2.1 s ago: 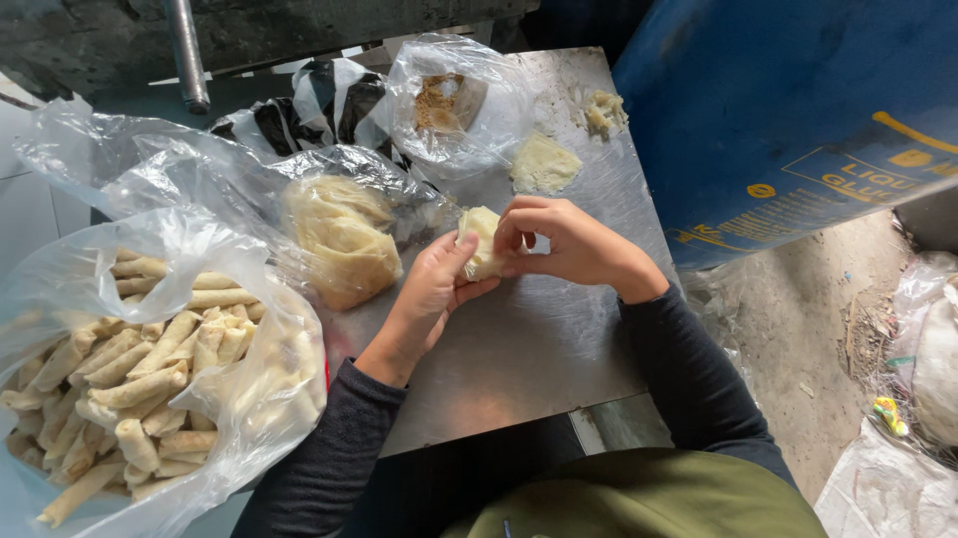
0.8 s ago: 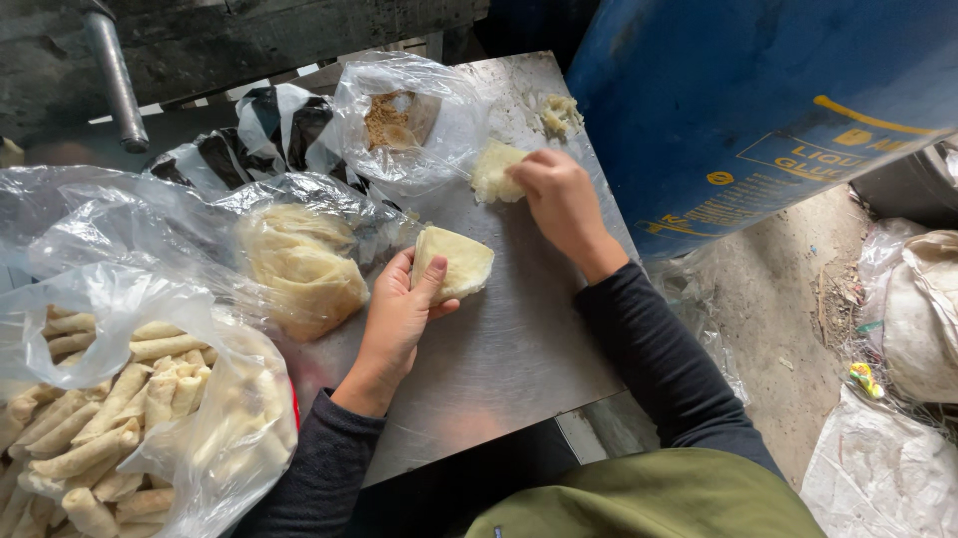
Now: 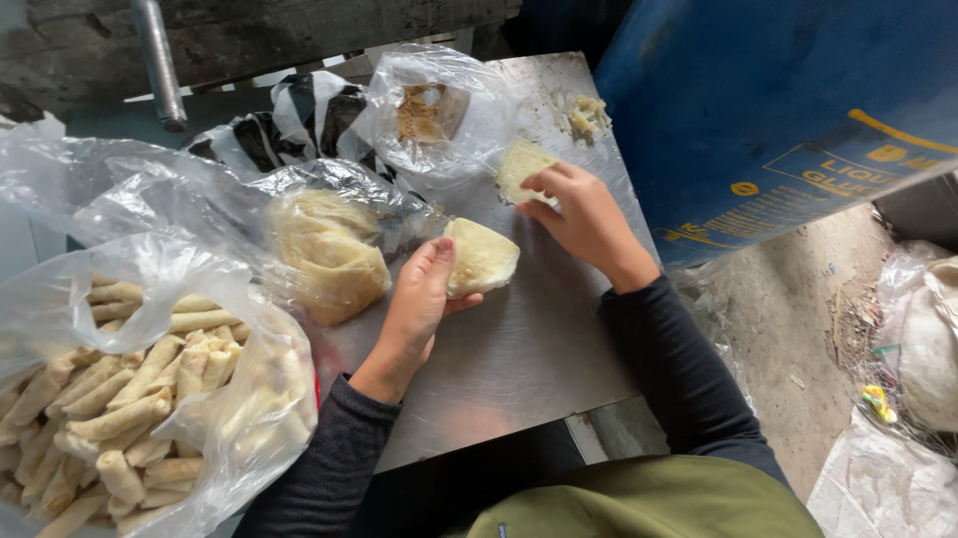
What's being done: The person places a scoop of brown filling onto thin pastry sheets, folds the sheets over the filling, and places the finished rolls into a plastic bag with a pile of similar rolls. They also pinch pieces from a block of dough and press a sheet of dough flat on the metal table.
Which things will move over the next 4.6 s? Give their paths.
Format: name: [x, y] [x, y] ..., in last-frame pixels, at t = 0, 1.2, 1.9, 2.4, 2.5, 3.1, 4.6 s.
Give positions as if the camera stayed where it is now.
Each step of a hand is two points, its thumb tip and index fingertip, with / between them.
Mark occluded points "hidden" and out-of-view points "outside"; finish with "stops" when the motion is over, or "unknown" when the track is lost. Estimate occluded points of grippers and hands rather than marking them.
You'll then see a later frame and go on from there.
thin pastry sheet: hidden [471, 240] [528, 175] [529, 174] [529, 174] [537, 181] hidden
thin pastry sheet: hidden hidden hidden hidden hidden [486, 245] [529, 180]
left hand: [446, 239]/[470, 240] [475, 251]/[474, 230] [469, 249]/[469, 229] [472, 251]/[473, 233] [469, 251]/[472, 233] [481, 261]/[487, 240] [470, 254]/[471, 233]
right hand: [520, 205]/[523, 188] [488, 274]/[490, 253] [539, 186]/[534, 181] [536, 202]/[531, 193] [535, 203]/[529, 193] [507, 263]/[498, 253] [539, 204]/[534, 199]

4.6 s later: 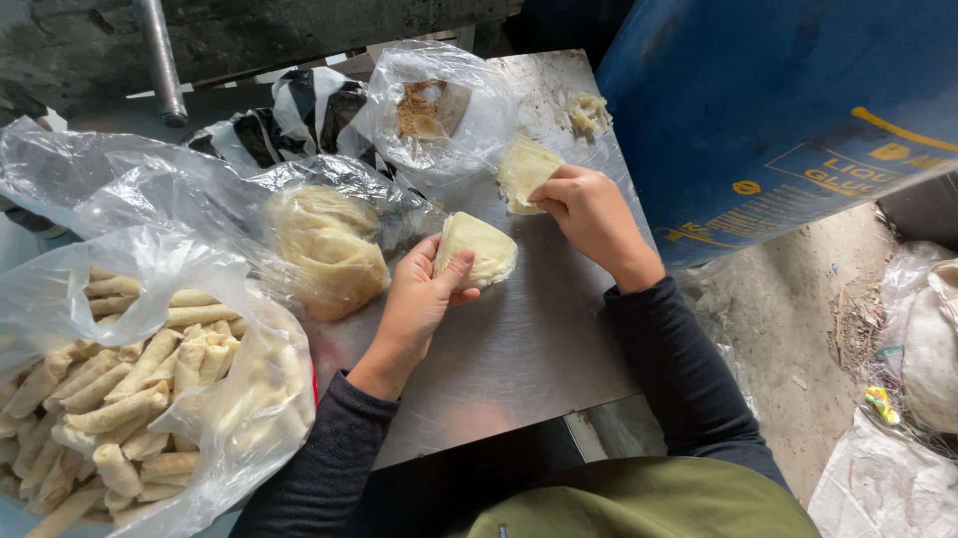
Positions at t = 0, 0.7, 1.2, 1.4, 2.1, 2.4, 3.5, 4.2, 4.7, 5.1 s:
thin pastry sheet: hidden hidden [483, 242] [482, 240] [532, 188] [533, 186] [536, 206] hidden hidden hidden
thin pastry sheet: hidden hidden hidden hidden hidden hidden [549, 167] [536, 193] [540, 183] [540, 183]
left hand: [469, 252]/[471, 231] [469, 249]/[474, 230] [494, 272]/[493, 235] [493, 270]/[489, 237] [464, 245]/[469, 228] [466, 247]/[470, 227] [472, 250]/[475, 229] [465, 246]/[469, 226] [456, 238]/[487, 236] [486, 274]/[492, 232]
right hand: [539, 203]/[533, 197] [536, 217]/[532, 208] [510, 273]/[498, 255] [501, 252]/[494, 241] [550, 204]/[539, 198] [550, 212]/[539, 207] [565, 159]/[562, 155] [553, 224]/[545, 216] [497, 274]/[492, 254] [503, 261]/[496, 249]

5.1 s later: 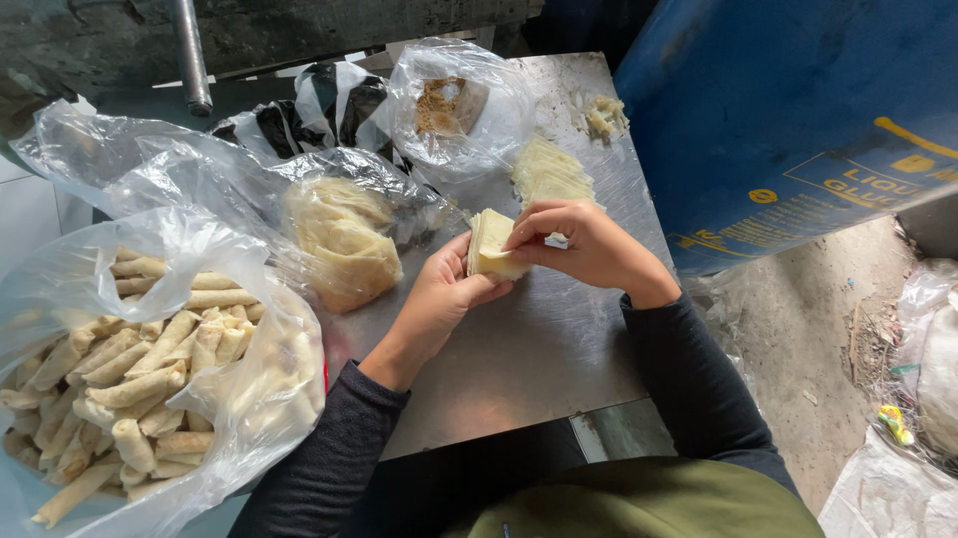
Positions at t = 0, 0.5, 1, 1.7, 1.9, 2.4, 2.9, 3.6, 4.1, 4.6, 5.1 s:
thin pastry sheet: [500, 238] [498, 234] [521, 209] [555, 203] [550, 203] [555, 185] hidden hidden hidden hidden hidden
thin pastry sheet: hidden hidden hidden hidden hidden [496, 235] [551, 177] [555, 209] [563, 196] stops
thin pastry sheet: hidden hidden hidden hidden hidden hidden hidden hidden hidden [497, 233] [598, 155]
left hand: [497, 273]/[505, 231] [501, 261]/[499, 225] [481, 244]/[483, 222] [476, 241]/[481, 220] [466, 235]/[485, 224] [499, 263]/[498, 221] [482, 242]/[485, 220] [477, 238]/[480, 217] [505, 269]/[512, 228] [489, 244]/[501, 221] [471, 234]/[487, 220]
right hand: [514, 260]/[508, 249] [515, 249]/[514, 246] [530, 219]/[525, 210] [564, 231]/[559, 221] [545, 237]/[550, 217] [513, 246]/[510, 233] [572, 175]/[567, 171] [569, 238]/[565, 228] [516, 273]/[518, 246] [502, 271]/[504, 243] [589, 170]/[592, 168]

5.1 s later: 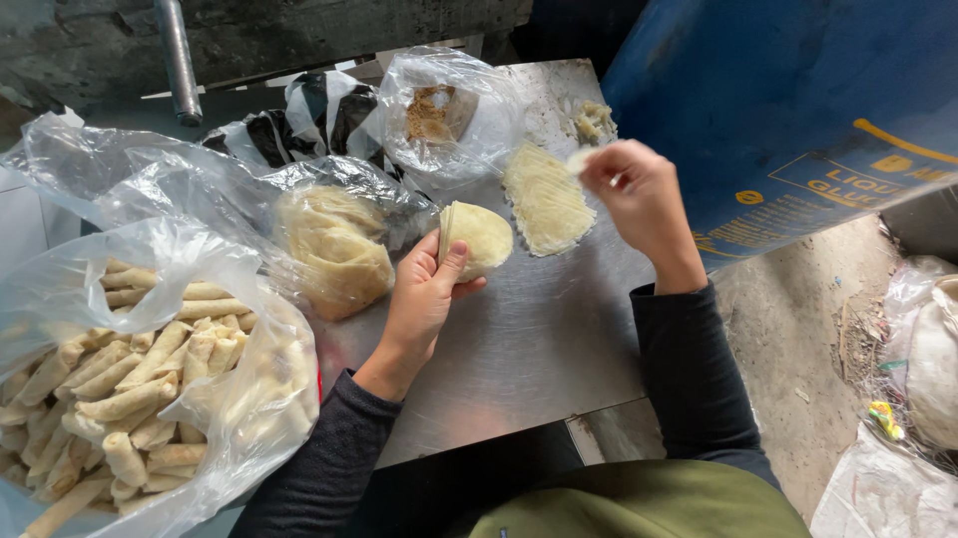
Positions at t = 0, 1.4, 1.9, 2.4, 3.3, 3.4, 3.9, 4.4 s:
thin pastry sheet: [584, 161] [554, 210] [554, 210] hidden hidden hidden hidden hidden
thin pastry sheet: hidden [489, 235] [595, 165] [557, 231] hidden hidden hidden hidden
thin pastry sheet: hidden hidden hidden hidden [489, 235] [489, 235] [481, 244] [609, 164]
left hand: [462, 240]/[477, 226] [493, 263]/[495, 226] [470, 249]/[473, 220] [472, 249]/[472, 222] [495, 265]/[499, 230] [498, 265]/[500, 228] [482, 254]/[487, 224] [463, 251]/[475, 227]
right hand: [577, 176]/[580, 174] [502, 256]/[501, 245] [591, 171]/[584, 162] [571, 259]/[561, 252] [506, 261]/[508, 251] [507, 260]/[509, 254] [498, 263]/[502, 246] [636, 144]/[619, 142]

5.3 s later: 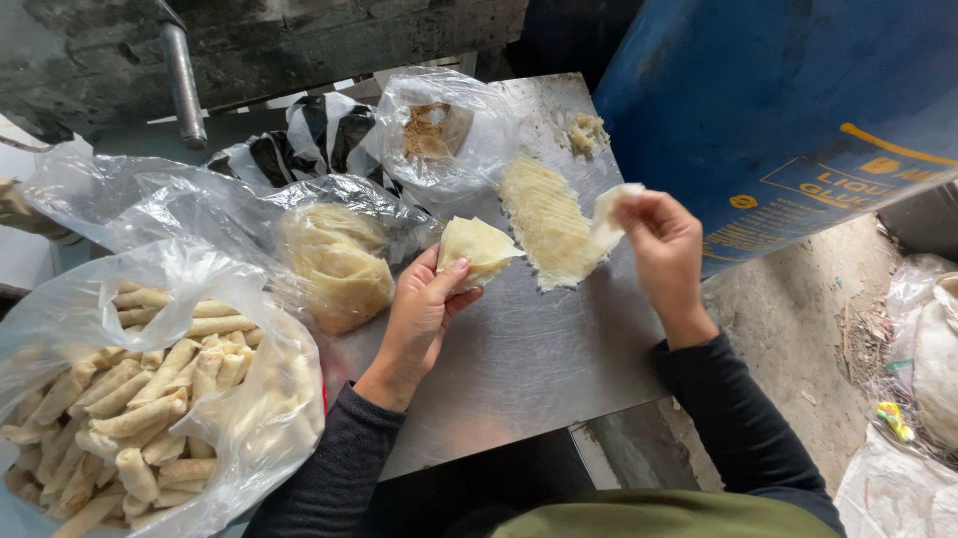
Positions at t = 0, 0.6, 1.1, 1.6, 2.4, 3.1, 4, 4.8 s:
stack of pastry sheets: [476, 251] [477, 253] [489, 256] [491, 267] [478, 252] [482, 254] [506, 256] [506, 287]
thin pastry sheet: [612, 214] [574, 259] [565, 257] hidden hidden hidden hidden hidden
thin pastry sheet: hidden hidden hidden [497, 257] [562, 263] [565, 266] hidden hidden
left hand: [464, 261]/[474, 240] [467, 262]/[476, 240] [483, 266]/[487, 238] [502, 273]/[502, 250] [465, 250]/[480, 235] [469, 253]/[482, 237] [502, 288]/[513, 244] [508, 285]/[516, 267]
right hand: [617, 216]/[615, 210] [578, 280]/[563, 272] [564, 286]/[557, 275] [503, 282]/[512, 271] [581, 262]/[570, 255] [566, 284]/[568, 275] [534, 297]/[536, 268] [531, 280]/[522, 270]

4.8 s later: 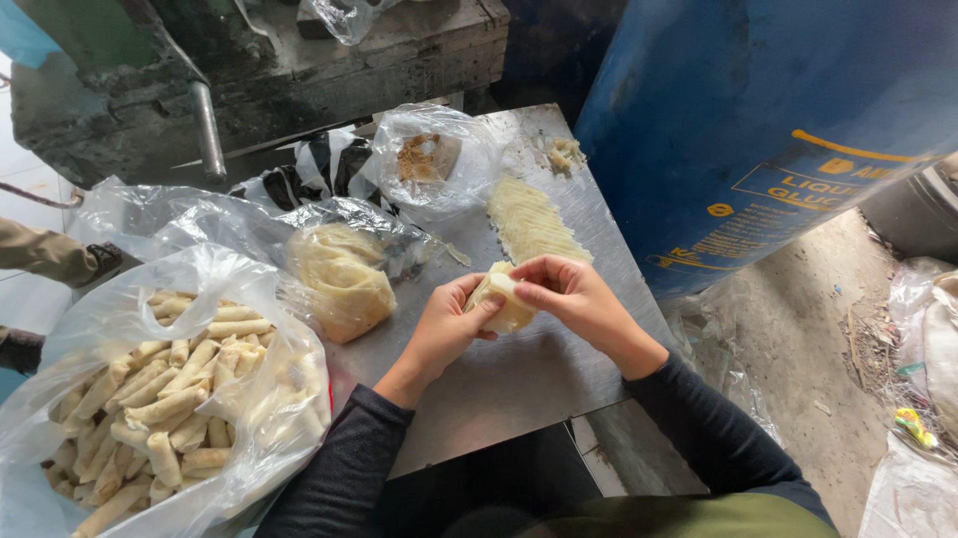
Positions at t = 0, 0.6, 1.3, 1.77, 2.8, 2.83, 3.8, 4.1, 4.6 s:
stack of pastry sheets: [501, 302] [468, 259] [487, 264] [501, 280] [437, 241] [422, 234] [303, 248] stops
thin pastry sheet: [504, 284] [556, 273] [560, 278] hidden hidden hidden hidden hidden hidden
thin pastry sheet: hidden hidden hidden hidden [602, 245] [621, 239] [567, 290] stops
left hand: [502, 297]/[510, 281] [451, 261]/[462, 246] [482, 287]/[485, 251] [507, 304]/[510, 265] [438, 254]/[430, 238] [432, 254]/[422, 238] [210, 216]/[199, 213] [270, 207]/[252, 192] [509, 238]/[497, 206]
right hand: [523, 290]/[514, 282] [572, 261]/[572, 256] [566, 304]/[560, 301] [531, 319]/[531, 289] [626, 232]/[618, 231] [627, 234]/[619, 233] [578, 313]/[566, 302] [573, 319]/[569, 300] [574, 320]/[567, 307]

